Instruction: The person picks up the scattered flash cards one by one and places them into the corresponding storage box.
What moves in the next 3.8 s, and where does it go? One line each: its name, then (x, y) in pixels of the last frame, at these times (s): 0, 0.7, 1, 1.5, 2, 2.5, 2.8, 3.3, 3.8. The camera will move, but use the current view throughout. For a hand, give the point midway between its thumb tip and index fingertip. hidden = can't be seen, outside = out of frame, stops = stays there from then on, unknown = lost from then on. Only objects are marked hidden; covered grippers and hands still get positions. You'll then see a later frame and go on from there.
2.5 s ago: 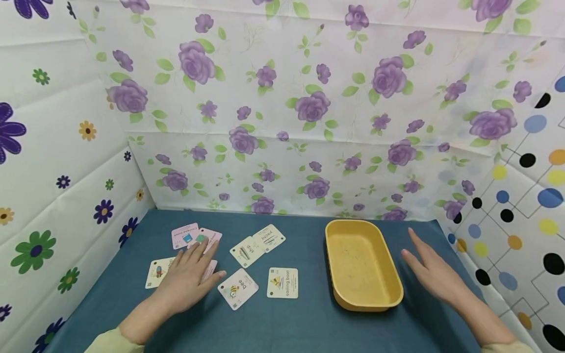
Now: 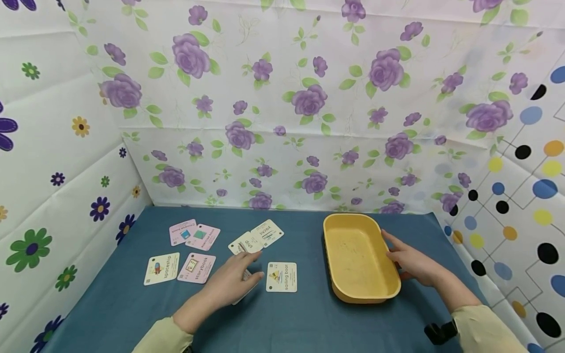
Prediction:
left hand: (261, 259) (262, 259) (265, 264) (269, 269) (271, 270) (271, 271) (271, 271) (270, 270) (269, 265)

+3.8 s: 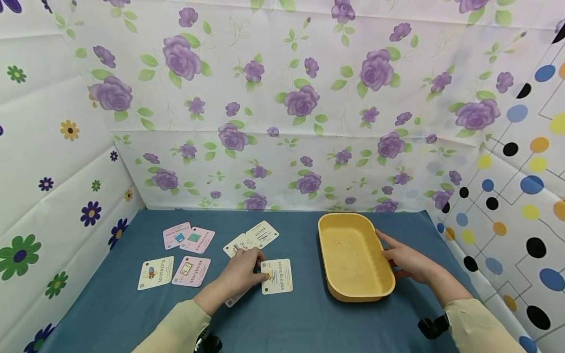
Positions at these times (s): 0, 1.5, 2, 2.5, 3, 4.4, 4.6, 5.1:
cream sailing boat flash card: (276, 277) (277, 272) (284, 263) (292, 254) (303, 248) (338, 247) (341, 247) (345, 250)
left hand: (264, 266) (264, 260) (269, 252) (276, 244) (287, 238) (322, 236) (325, 236) (331, 237)

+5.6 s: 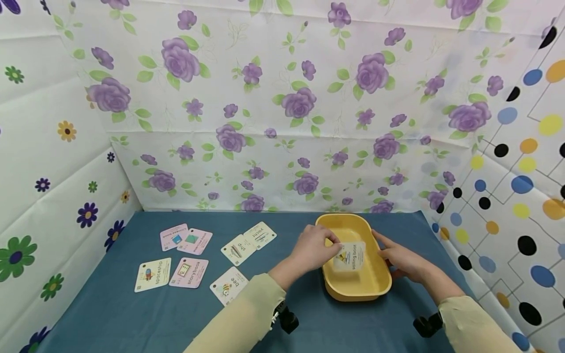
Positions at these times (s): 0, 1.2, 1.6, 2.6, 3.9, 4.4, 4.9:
cream sailing boat flash card: (349, 257) (357, 276) (356, 278) (352, 278) stops
left hand: (336, 244) (346, 262) (345, 261) (351, 242) (338, 236) (319, 237) (304, 237)

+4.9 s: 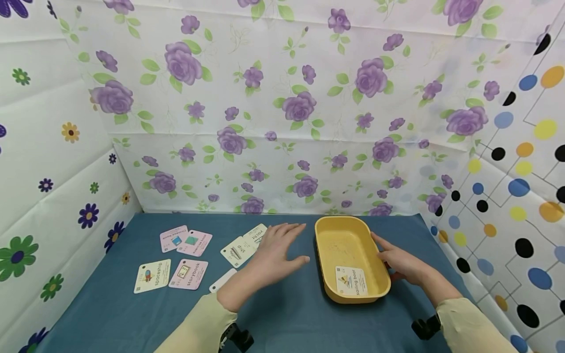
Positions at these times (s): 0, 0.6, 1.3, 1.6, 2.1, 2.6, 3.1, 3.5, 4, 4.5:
left hand: (303, 239) (287, 239) (259, 235) (248, 235) (232, 246) (223, 266) (221, 286) stops

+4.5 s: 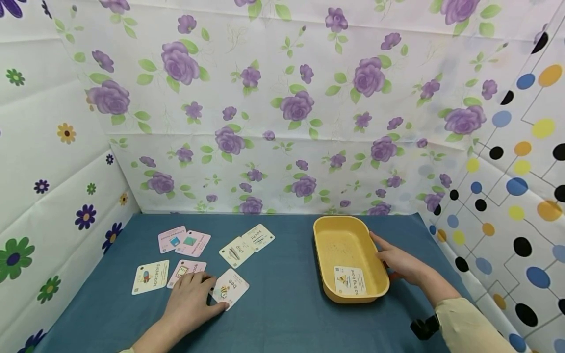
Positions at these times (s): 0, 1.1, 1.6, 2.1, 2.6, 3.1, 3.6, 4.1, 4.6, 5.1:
pale pink bee flash card: (229, 289) (230, 288) (231, 288) (230, 288) (229, 289) (229, 286) (227, 278) (229, 264) (235, 254) (243, 250)
left hand: (222, 290) (223, 289) (223, 285) (221, 280) (218, 279) (218, 276) (215, 268) (217, 255) (222, 247) (229, 242)

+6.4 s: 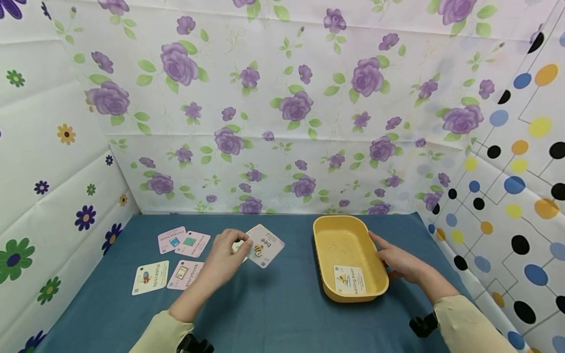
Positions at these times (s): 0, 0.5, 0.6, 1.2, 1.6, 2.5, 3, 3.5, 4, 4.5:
pale pink bee flash card: (264, 246) (273, 244) (275, 244) (289, 243) (299, 243) (322, 243) (334, 243) (338, 246) (342, 246) (346, 254)
left hand: (249, 240) (257, 237) (260, 236) (274, 236) (285, 235) (307, 234) (318, 235) (326, 235) (331, 235) (336, 243)

